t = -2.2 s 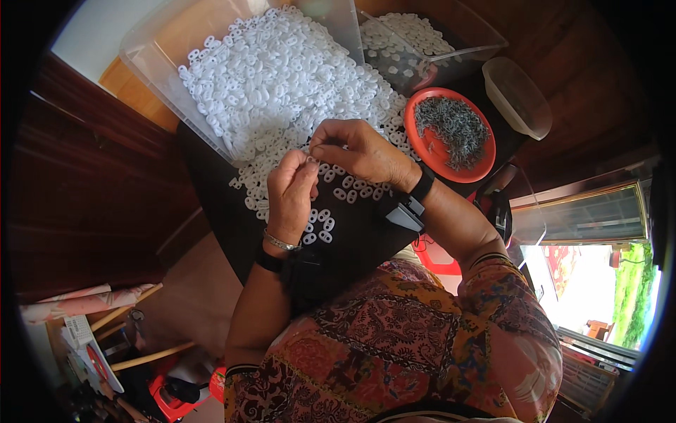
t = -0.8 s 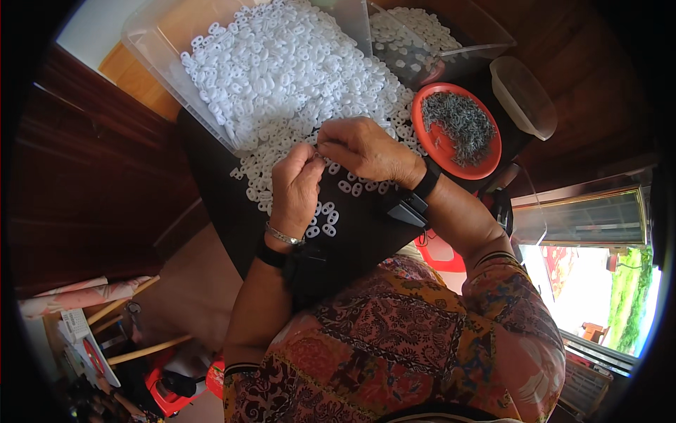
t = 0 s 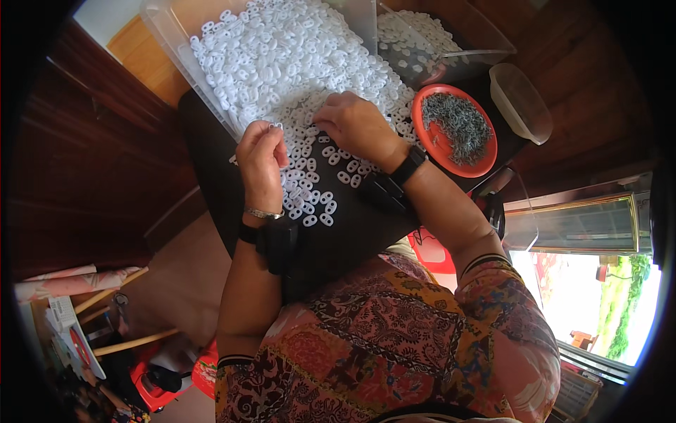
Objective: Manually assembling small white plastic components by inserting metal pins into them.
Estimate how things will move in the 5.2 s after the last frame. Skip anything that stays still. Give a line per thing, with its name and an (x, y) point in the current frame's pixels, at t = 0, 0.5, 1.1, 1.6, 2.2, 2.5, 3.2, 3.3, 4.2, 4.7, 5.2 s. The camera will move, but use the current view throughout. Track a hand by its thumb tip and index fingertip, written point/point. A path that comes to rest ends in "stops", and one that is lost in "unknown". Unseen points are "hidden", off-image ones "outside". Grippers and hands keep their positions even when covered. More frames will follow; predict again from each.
white oval plastic base piece: (277, 126) (285, 127) (288, 129) (291, 130) (289, 131) (296, 136) (291, 134) (293, 135) (307, 141) (300, 141) (307, 134)
left hand: (275, 128)/(280, 135) (283, 130)/(289, 138) (288, 130)/(291, 138) (291, 133)/(292, 139) (286, 133)/(293, 141) (293, 137)/(301, 139) (285, 135)/(293, 138) (288, 136)/(296, 139) (306, 143)/(307, 149) (299, 140)/(303, 148) (303, 139)/(304, 140)
right hand: (324, 125)/(322, 120) (333, 129)/(330, 125) (328, 135)/(324, 128) (325, 138)/(323, 132) (321, 134)/(318, 131) (320, 126)/(312, 123) (317, 125)/(309, 125) (317, 126)/(308, 125) (317, 129)/(310, 125) (312, 152)/(300, 131) (316, 149)/(304, 128)

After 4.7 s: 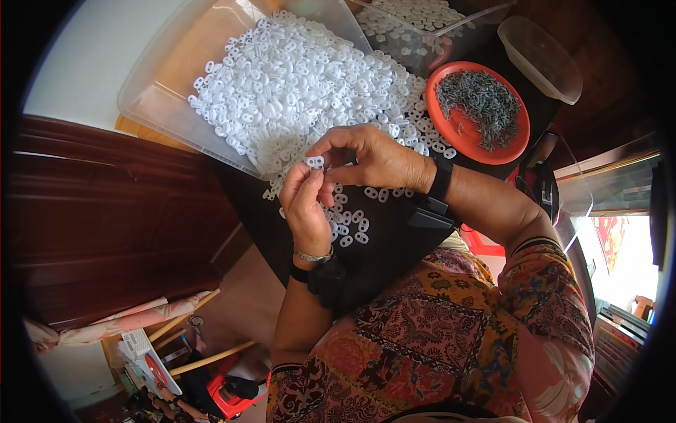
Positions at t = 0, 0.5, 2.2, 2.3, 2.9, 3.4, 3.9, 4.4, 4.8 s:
white oval plastic base piece: (318, 169) (320, 164) (324, 190) (324, 192) (322, 179) (317, 180) (323, 176) (324, 181) (326, 182)
white oval plastic cover piece: (315, 162) (319, 158) (324, 186) (323, 188) (322, 176) (317, 177) (323, 174) (324, 179) (326, 181)
left hand: (316, 169)/(323, 174) (318, 169)/(322, 167) (330, 196)/(313, 178) (330, 198)/(313, 179) (322, 183)/(314, 173) (308, 182)/(310, 176) (317, 181)/(318, 178) (308, 177)/(318, 185) (311, 180)/(325, 187)
right hand: (330, 179)/(314, 161) (330, 177)/(315, 160) (336, 198)/(318, 187) (336, 200)/(318, 189) (330, 183)/(315, 179) (329, 189)/(308, 176) (335, 189)/(313, 169) (330, 195)/(319, 174) (331, 195)/(322, 178)

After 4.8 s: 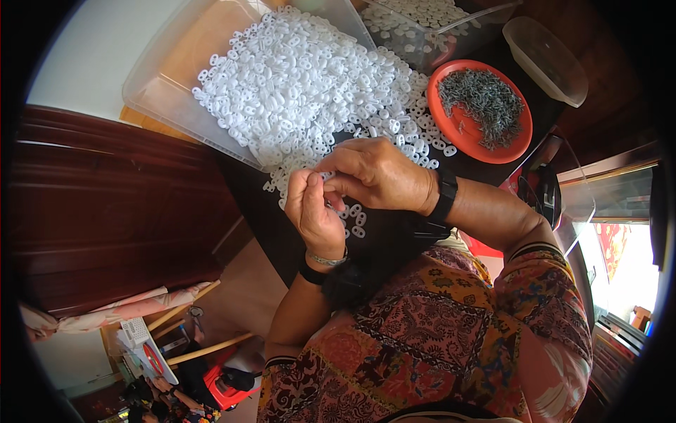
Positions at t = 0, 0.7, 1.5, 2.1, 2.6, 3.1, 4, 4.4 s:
white oval plastic base piece: (325, 177) (320, 174) (317, 169) (315, 192) outside hidden hidden hidden
white oval plastic cover piece: (325, 176) (321, 172) (317, 168) (315, 192) outside hidden hidden hidden
left hand: (310, 174)/(325, 182) (304, 171)/(318, 178) (303, 164)/(312, 171) (290, 161)/(298, 172) (294, 152)/(304, 164) (298, 148)/(308, 158) (290, 141)/(299, 150) (291, 140)/(299, 152)
right hand: (329, 189)/(322, 173) (328, 189)/(316, 167) (327, 165)/(329, 172) (327, 193)/(327, 191) outside (461, 119)/(456, 111) (359, 128)/(362, 127) (346, 146)/(347, 139)

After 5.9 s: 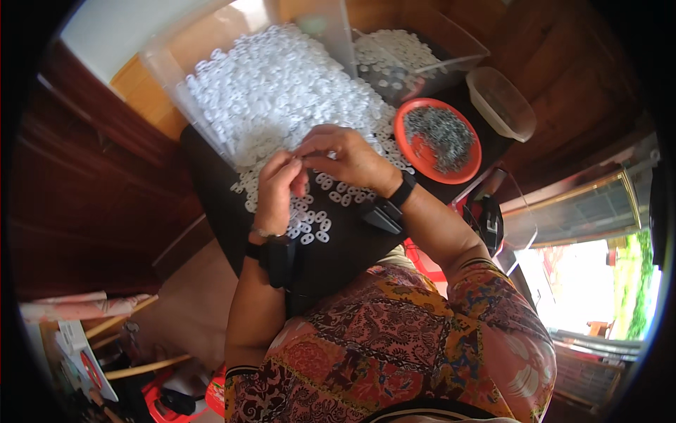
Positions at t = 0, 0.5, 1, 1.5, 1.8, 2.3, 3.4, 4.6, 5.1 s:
white oval plastic base piece: (297, 158) hidden hidden hidden (293, 157) (297, 159) (304, 163) (275, 158) (276, 157)
small metal pin: hidden hidden hidden hidden hidden (305, 141) (305, 159) hidden hidden
right hand: (309, 165)/(298, 155) (361, 138)/(356, 128) (423, 149)/(419, 144) (421, 145)/(417, 141) (434, 121)/(431, 116) (310, 141)/(306, 141) (310, 157)/(310, 159) (322, 164)/(323, 160) (320, 178)/(317, 172)

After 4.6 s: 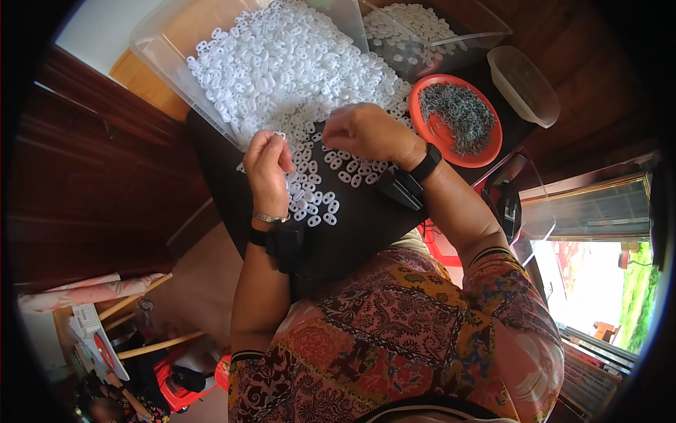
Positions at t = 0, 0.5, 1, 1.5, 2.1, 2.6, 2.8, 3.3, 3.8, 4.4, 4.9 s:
white oval plastic base piece: (280, 135) (281, 135) (295, 138) (292, 138) (302, 140) (305, 142) (305, 143) (300, 142) (301, 146) stops
white oval plastic cover piece: hidden hidden (301, 139) (302, 134) (309, 127) (306, 130) (306, 132) (302, 135) (301, 141) stops
left hand: (277, 135)/(285, 143) (277, 134)/(284, 144) (288, 140)/(297, 145) (285, 139)/(295, 144) (299, 142)/(303, 150) (302, 143)/(306, 151) (301, 144)/(306, 152) (298, 142)/(305, 149) (287, 136)/(299, 144) (289, 139)/(296, 152) (291, 141)/(302, 153)
right hand: (331, 141)/(332, 137) (330, 155)/(326, 150) (312, 144)/(302, 137) (309, 139)/(305, 135) (317, 125)/(310, 122) (314, 131)/(309, 128) (314, 134)/(308, 129) (310, 155)/(305, 136) (309, 159)/(305, 139) (308, 158)/(299, 137) (308, 159)/(302, 142)

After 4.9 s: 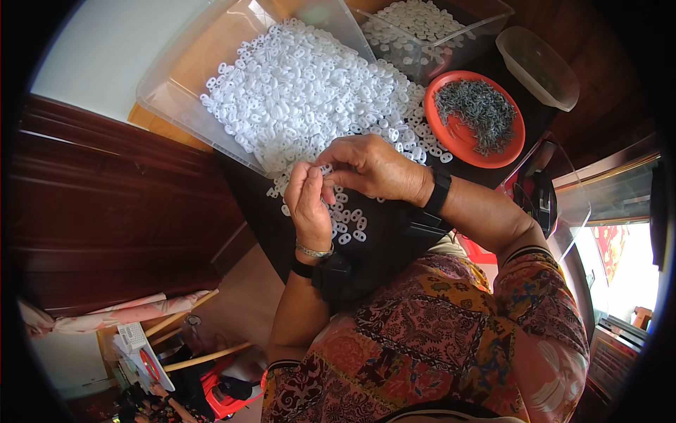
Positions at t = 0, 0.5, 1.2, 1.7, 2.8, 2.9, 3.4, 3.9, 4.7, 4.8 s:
white oval plastic base piece: (325, 170) (324, 175) (325, 180) (320, 175) (325, 182) (324, 183) (331, 196) (332, 197) (330, 176) (332, 175)
white oval plastic cover piece: (325, 168) (324, 174) (325, 179) (320, 171) (325, 179) (324, 179) (330, 193) (332, 194) (329, 174) (332, 174)
left hand: (313, 166)/(325, 176) (310, 170)/(323, 182) (310, 174)/(319, 188) (306, 167)/(323, 176) (324, 189)/(317, 173) (323, 189)/(318, 173) (330, 204)/(324, 179) (332, 208)/(326, 185) (321, 173)/(331, 186) (323, 171)/(333, 184)
right hand: (330, 182)/(322, 166) (329, 189)/(322, 176) (328, 193)/(323, 179) (330, 189)/(319, 169) (335, 195)/(333, 172) (332, 197)/(334, 171) (341, 209)/(338, 184) (341, 212)/(332, 190) (339, 189)/(342, 169) (337, 191)/(343, 169)

